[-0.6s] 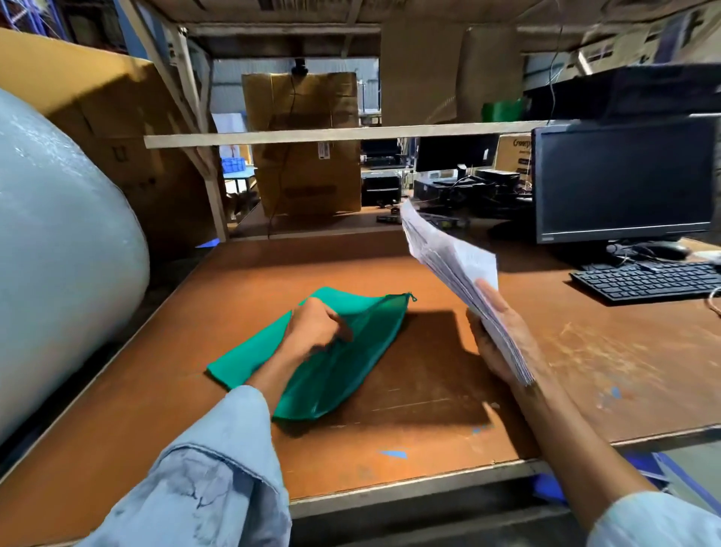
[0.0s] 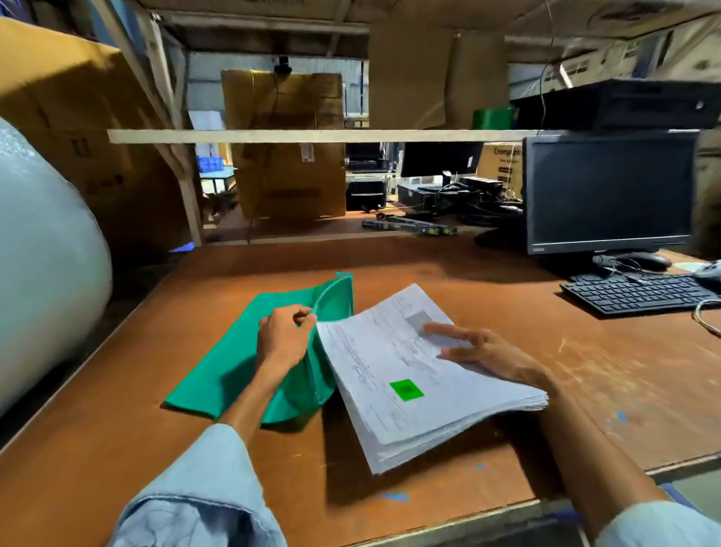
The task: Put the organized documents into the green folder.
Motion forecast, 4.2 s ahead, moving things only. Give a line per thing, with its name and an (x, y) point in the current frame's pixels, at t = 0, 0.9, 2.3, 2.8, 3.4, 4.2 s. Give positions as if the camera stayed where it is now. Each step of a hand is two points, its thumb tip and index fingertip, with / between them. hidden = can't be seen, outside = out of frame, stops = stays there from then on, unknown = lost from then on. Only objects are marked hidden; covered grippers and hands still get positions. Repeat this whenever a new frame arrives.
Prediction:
green zip folder: (261, 355) (310, 339) (327, 330) (336, 334) (340, 358) (319, 367)
stack of white documents: (415, 372) (417, 346) (421, 329) (419, 346) (421, 357) (397, 354)
left hand: (312, 317)/(311, 315) (342, 374)/(348, 365) (381, 358)/(378, 353) (396, 361)/(385, 355) (410, 361)/(408, 361) (393, 363)/(396, 349)
right hand: (445, 356)/(426, 333) (452, 340)/(443, 331) (442, 336)/(435, 321) (425, 339)/(418, 326) (412, 347)/(395, 336) (390, 361)/(372, 347)

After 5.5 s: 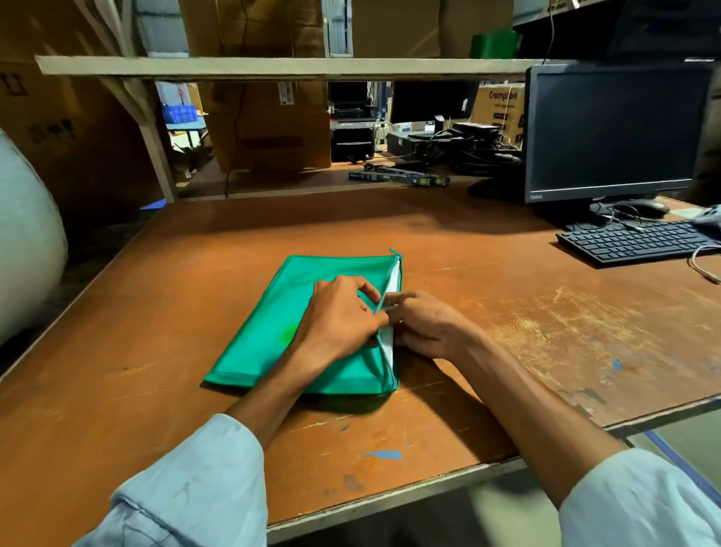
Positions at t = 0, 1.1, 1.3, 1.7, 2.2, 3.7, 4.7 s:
green zip folder: (311, 321) (355, 332) (357, 337) (351, 338) (353, 332) (348, 293) (352, 283)
left hand: (382, 316)/(381, 307) (406, 285)/(400, 265) (407, 282)/(393, 262) (398, 273)/(392, 261) (396, 270)/(393, 255) (389, 262)/(386, 247) (403, 286)/(397, 266)
right hand: (383, 325)/(366, 313) (406, 270)/(399, 259) (408, 267)/(388, 250) (403, 253)/(402, 254) (411, 264)/(408, 257) (411, 269)/(413, 271) (450, 322)/(437, 321)

